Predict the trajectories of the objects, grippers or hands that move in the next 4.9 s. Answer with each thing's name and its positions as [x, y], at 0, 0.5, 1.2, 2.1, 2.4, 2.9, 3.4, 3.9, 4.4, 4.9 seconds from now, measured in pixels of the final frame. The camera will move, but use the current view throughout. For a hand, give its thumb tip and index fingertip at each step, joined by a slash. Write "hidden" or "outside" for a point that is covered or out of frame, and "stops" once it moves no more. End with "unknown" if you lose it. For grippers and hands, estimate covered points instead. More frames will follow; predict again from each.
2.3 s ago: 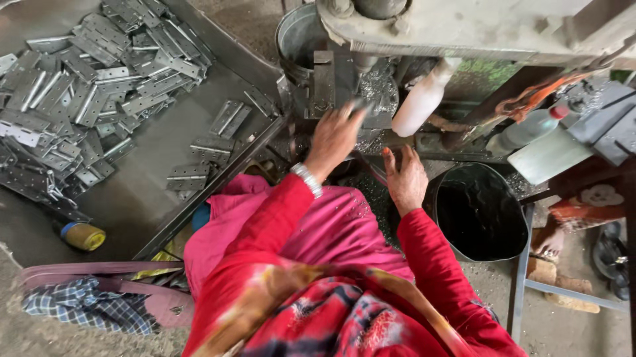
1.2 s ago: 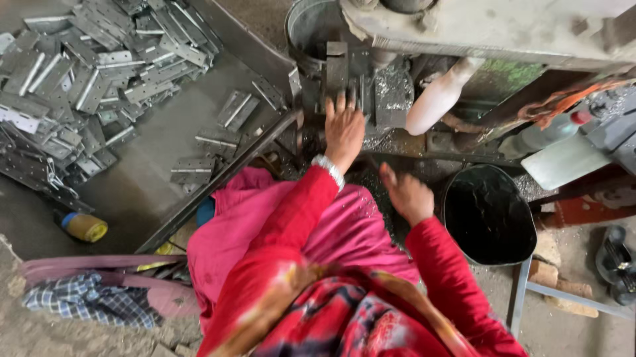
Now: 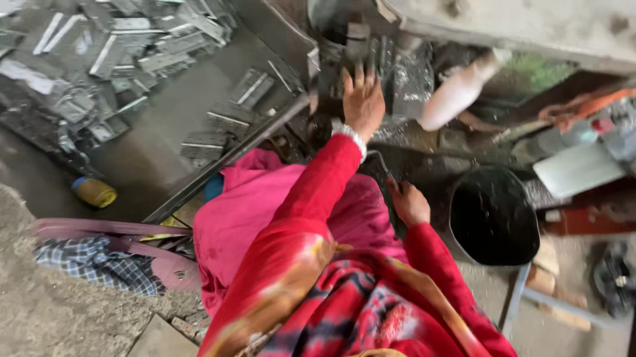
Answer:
bent metal lever handle: [387, 174] [386, 159] [390, 158] [389, 160] [390, 161] [392, 164] [394, 167] [386, 162] stops
steel hinge: [284, 75] [283, 94] [282, 92] [361, 128] [414, 150] [407, 153] [375, 106] [377, 113] [375, 100] [379, 78]
left hand: [379, 97]/[375, 78] [287, 90]/[290, 83] [279, 102]/[286, 87] [362, 124]/[362, 112] [408, 145]/[409, 131] [380, 145]/[381, 128] [370, 130]/[364, 127] [373, 139]/[371, 124] [376, 118]/[370, 98] [377, 111]/[372, 99]
right hand: [387, 182]/[396, 195] [400, 147]/[415, 150] [401, 149]/[411, 153] [393, 161]/[408, 137] [401, 160]/[423, 130] [412, 159]/[415, 134] [404, 158]/[419, 148] [395, 159]/[411, 155] [394, 166]/[406, 163] [391, 180]/[407, 190]

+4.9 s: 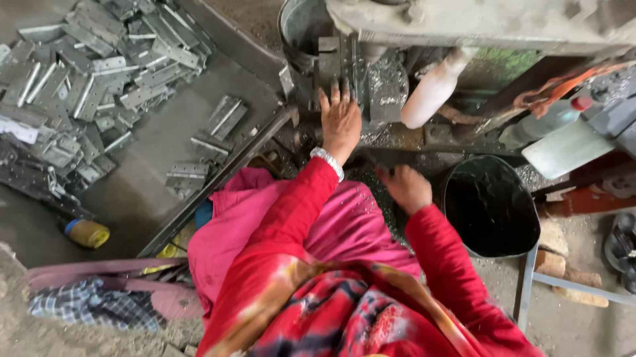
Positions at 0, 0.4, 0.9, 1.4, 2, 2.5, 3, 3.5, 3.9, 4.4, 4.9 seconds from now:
bent metal lever handle: [373, 165] [377, 165] [375, 174] [381, 170] [381, 171] [378, 175] [378, 181] [376, 179] [378, 181] [374, 179] [375, 160]
steel hinge: hidden hidden hidden [348, 128] [351, 120] [355, 99] [354, 100] [354, 88] [352, 82] [348, 76] [346, 71]
left hand: [357, 112]/[351, 100] [353, 105]/[348, 96] [355, 93]/[351, 83] [339, 146]/[346, 133] [350, 143]/[349, 123] [354, 118]/[349, 105] [354, 120]/[350, 104] [351, 113]/[349, 106] [355, 111]/[351, 97] [351, 104]/[346, 88] [228, 128]/[223, 119]
right hand: [381, 177]/[398, 185] [379, 182]/[395, 190] [377, 180]/[389, 191] [393, 150]/[416, 138] [391, 149]/[409, 151] [379, 181]/[393, 189] [376, 188]/[390, 195] [376, 184]/[386, 194] [376, 188]/[388, 197] [373, 191]/[387, 200] [378, 169]/[398, 166]

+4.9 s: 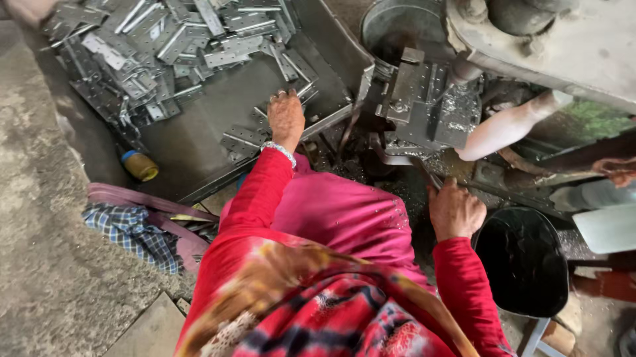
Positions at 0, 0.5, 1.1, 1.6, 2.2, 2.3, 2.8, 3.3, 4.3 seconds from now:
bent metal lever handle: [430, 178] [426, 175] [430, 176] [428, 184] [431, 187] [424, 194] [425, 196] [428, 176] [425, 190]
steel hinge: [298, 96] [379, 116] [428, 106] [433, 99] [436, 86] [437, 81] [441, 78] [435, 99] hidden
left hand: [294, 104]/[292, 93] [368, 116]/[378, 110] [427, 130]/[422, 113] [425, 125]/[421, 118] [432, 106]/[430, 90] [433, 105]/[439, 80] [437, 102]/[433, 91] [422, 143]/[429, 134] [431, 146]/[421, 121]
right hand: [430, 187]/[452, 190] [433, 187]/[453, 189] [445, 190]/[448, 194] [436, 198]/[445, 202] [432, 199]/[447, 198] [426, 208]/[439, 209] [424, 211]/[438, 214] [446, 184]/[446, 195] [426, 204]/[439, 208]

